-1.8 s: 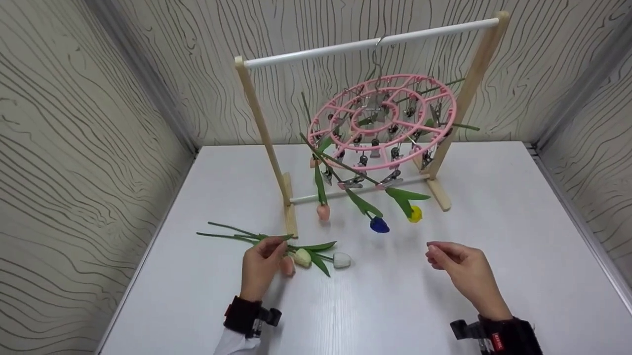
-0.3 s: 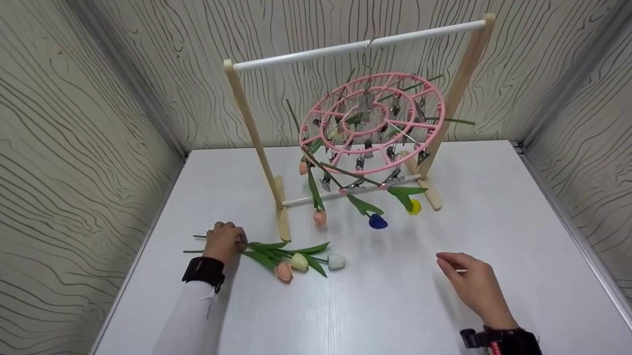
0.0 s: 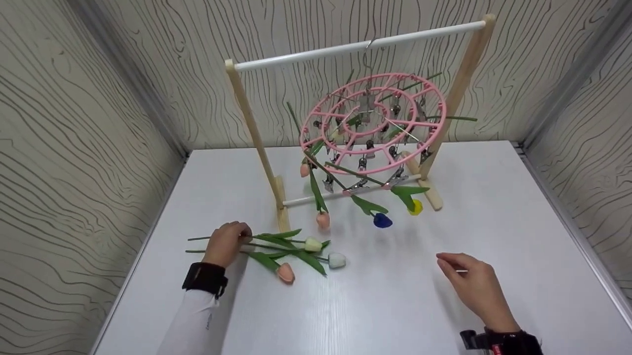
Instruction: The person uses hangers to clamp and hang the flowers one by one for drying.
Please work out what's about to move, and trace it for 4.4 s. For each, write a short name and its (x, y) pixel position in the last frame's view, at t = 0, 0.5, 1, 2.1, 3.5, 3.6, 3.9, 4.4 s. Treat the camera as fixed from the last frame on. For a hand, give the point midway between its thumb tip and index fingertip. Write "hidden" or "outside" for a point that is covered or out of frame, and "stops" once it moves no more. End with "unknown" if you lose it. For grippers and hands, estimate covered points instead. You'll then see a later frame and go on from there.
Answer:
cream tulip: (263, 238) (292, 244) (342, 254) (385, 273) (382, 272) (381, 271) stops
left hand: (259, 248) (289, 249) (342, 259) (380, 276) (379, 267) stops
right hand: (445, 267) (435, 266) (412, 271) (391, 283) (401, 286) (408, 278) (452, 198) (438, 134)

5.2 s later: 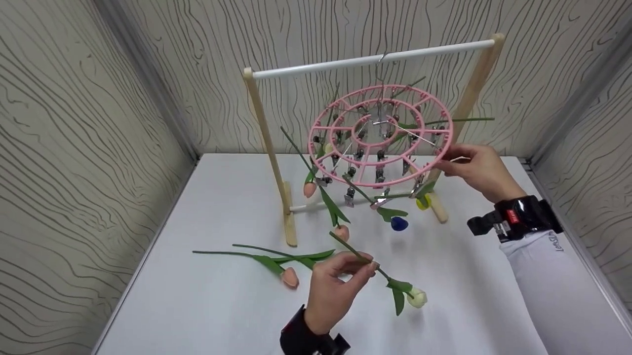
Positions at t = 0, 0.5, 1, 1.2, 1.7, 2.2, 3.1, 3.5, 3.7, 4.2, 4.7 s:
cream tulip: (383, 273) (385, 258) (390, 227) (392, 220) (398, 200) (401, 196) (401, 196) (404, 194) (406, 193) (415, 189) (420, 186)
left hand: (383, 270) (381, 254) (385, 227) (387, 216) (396, 199) (398, 193) (397, 198) (392, 211) (391, 231) (355, 246) (317, 244)
right hand: (443, 168) (435, 180) (429, 188) (428, 188) (427, 191) (425, 193) (418, 189) (421, 184) (422, 183) (430, 183) (445, 192)

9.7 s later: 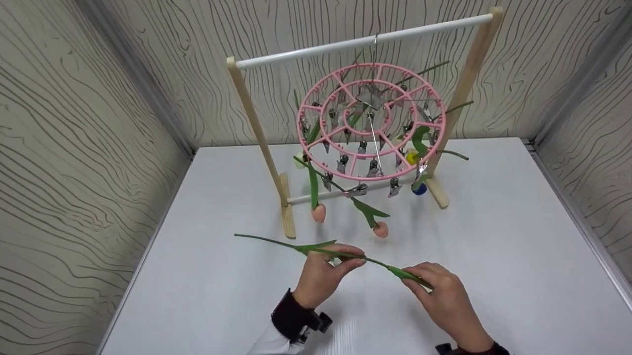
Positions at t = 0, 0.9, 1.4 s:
peach-pink tulip: (377, 262) (369, 253) (363, 235)
left hand: (374, 265) (372, 257) (366, 242)
right hand: (409, 286) (419, 188) (405, 186)

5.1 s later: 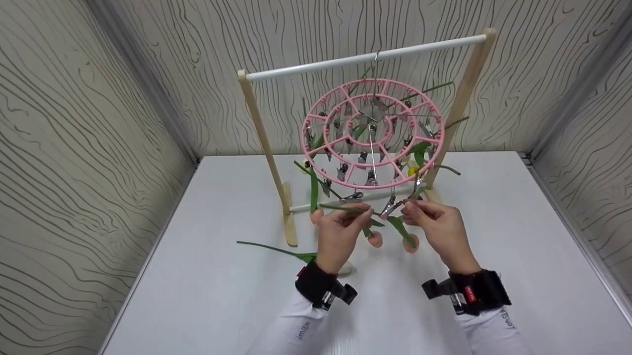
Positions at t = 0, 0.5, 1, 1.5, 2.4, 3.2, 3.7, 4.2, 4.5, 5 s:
peach-pink tulip: (380, 215) (377, 210) (373, 209) stops
white and blue tulip: (299, 255) (299, 255) (299, 255) (299, 255) (302, 259) (308, 277) (334, 273) (378, 274) (388, 267) (398, 250)
left hand: (379, 219) (378, 220) (371, 222) (339, 244) (288, 260) (304, 287) (326, 280) (368, 274) (380, 268) (402, 275)
right hand: (412, 211) (420, 231) (421, 242) (420, 254) (424, 274) (421, 279) (413, 281) (398, 282) (401, 275) (416, 263)

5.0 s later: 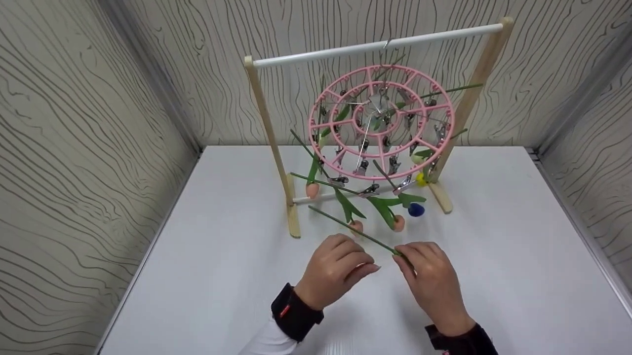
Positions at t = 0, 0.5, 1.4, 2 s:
left hand: (382, 269) (374, 254) (379, 245) (380, 243)
right hand: (403, 262) (398, 271) (475, 133) (453, 107)

